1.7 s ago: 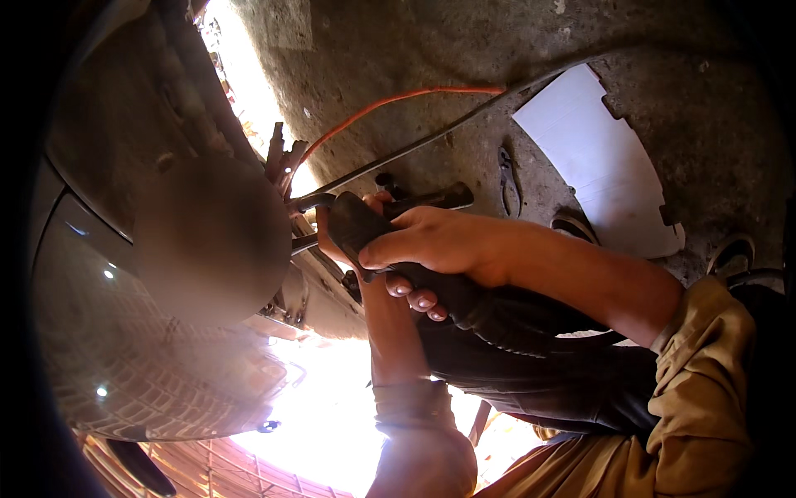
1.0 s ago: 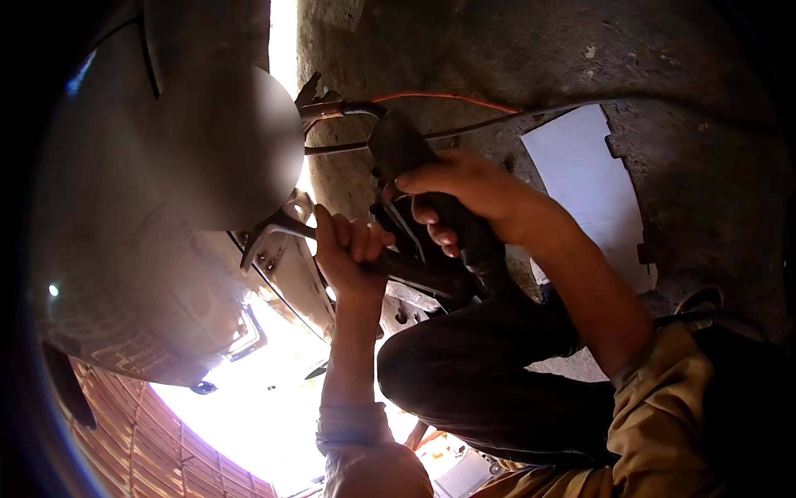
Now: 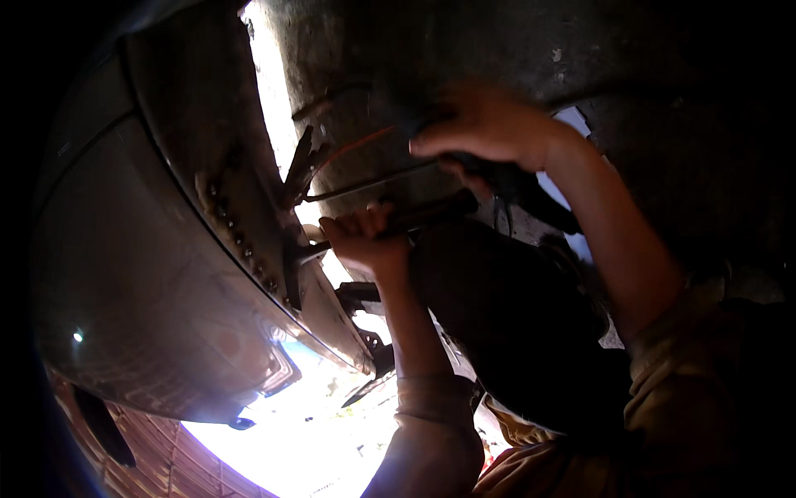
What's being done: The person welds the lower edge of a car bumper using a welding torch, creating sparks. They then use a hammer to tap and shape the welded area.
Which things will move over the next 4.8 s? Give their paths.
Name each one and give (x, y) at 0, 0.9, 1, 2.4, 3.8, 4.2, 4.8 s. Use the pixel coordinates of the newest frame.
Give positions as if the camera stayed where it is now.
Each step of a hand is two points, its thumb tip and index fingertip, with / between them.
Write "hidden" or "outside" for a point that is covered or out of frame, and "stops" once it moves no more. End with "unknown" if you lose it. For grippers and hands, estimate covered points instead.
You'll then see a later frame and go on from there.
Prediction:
black welding torch with cable: (429, 131) (367, 271) (368, 271) (365, 262) (375, 262) (354, 294) (345, 293)
left hand: (316, 223)/(346, 244) (380, 288)/(401, 311) (379, 285)/(399, 308) (394, 315)/(414, 337) (326, 202)/(343, 223) stops
right hand: (412, 147)/(431, 156) (339, 264)/(350, 278) (340, 263)/(351, 275) (339, 270)/(347, 277) (359, 275)/(358, 249) (331, 296)/(330, 239) (337, 306)/(331, 247)

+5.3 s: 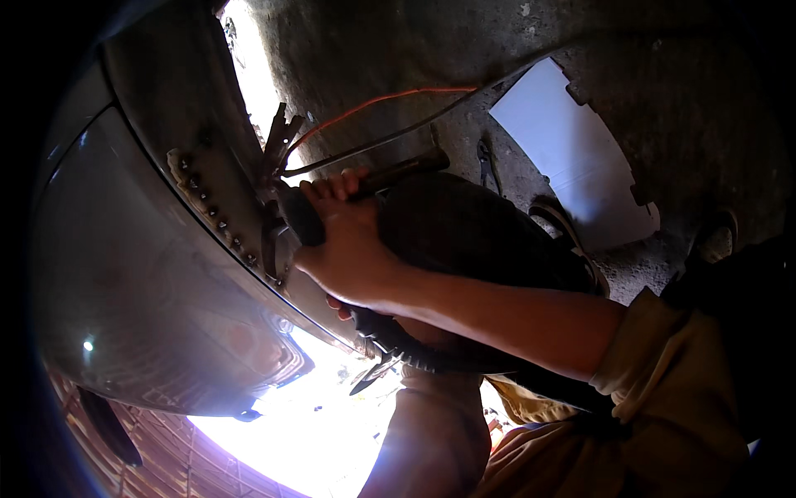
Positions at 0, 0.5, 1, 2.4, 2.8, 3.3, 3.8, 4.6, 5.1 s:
black welding torch with cable: (321, 255) (329, 245) (346, 243) (480, 47) outside hidden hidden outside outside
body hammer with dark handle: (351, 192) (352, 191) (355, 192) (352, 184) (372, 186) (378, 179) hidden hidden hidden
left hand: (307, 178)/(325, 196) (309, 179)/(327, 198) (308, 181)/(326, 198) (308, 177)/(332, 185) (326, 183)/(333, 174) (310, 190)/(325, 174) (303, 183)/(322, 181) (313, 166)/(323, 172) (302, 179)/(326, 174)
right hand: (308, 256)/(308, 198) (307, 242)/(313, 214) (310, 248)/(317, 228) (450, 56)/(441, 50) outside unknown

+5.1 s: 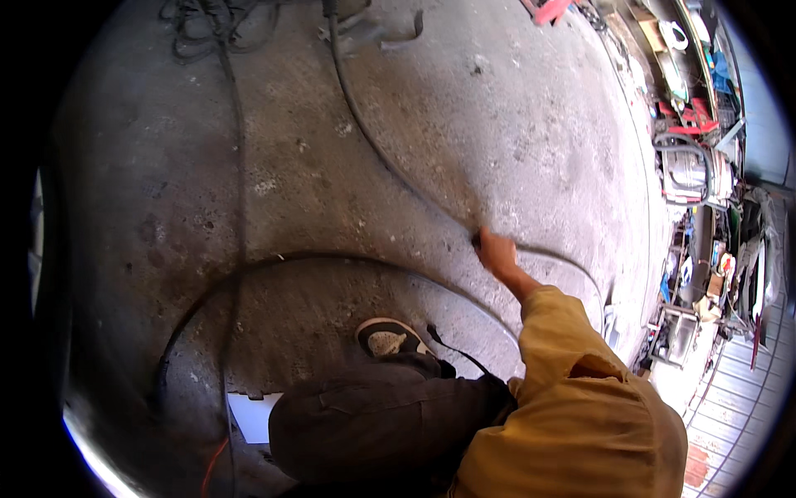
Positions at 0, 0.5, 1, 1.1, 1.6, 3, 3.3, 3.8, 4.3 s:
black welding torch with cable: (158, 383) (158, 383) (158, 383) outside (244, 320) (248, 432) (246, 449) outside outside
right hand: (476, 248)/(481, 238) (513, 55)/(517, 60) (316, 257)/(307, 244) (360, 254)/(346, 242) (313, 288)/(284, 265) outside outside outside outside

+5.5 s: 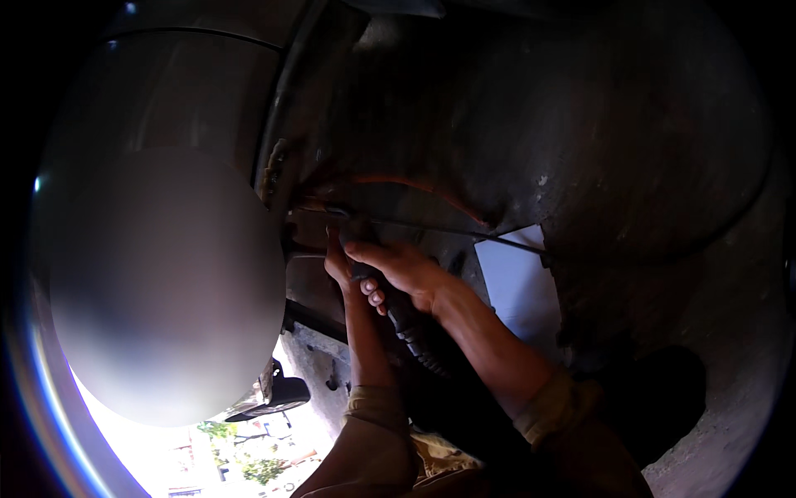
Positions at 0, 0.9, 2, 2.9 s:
body hammer with dark handle: (333, 255) (335, 247) (350, 258) (352, 259)
left hand: (330, 231)/(343, 228) (317, 224)/(339, 231) (314, 222)/(337, 220) (320, 235)/(337, 231)

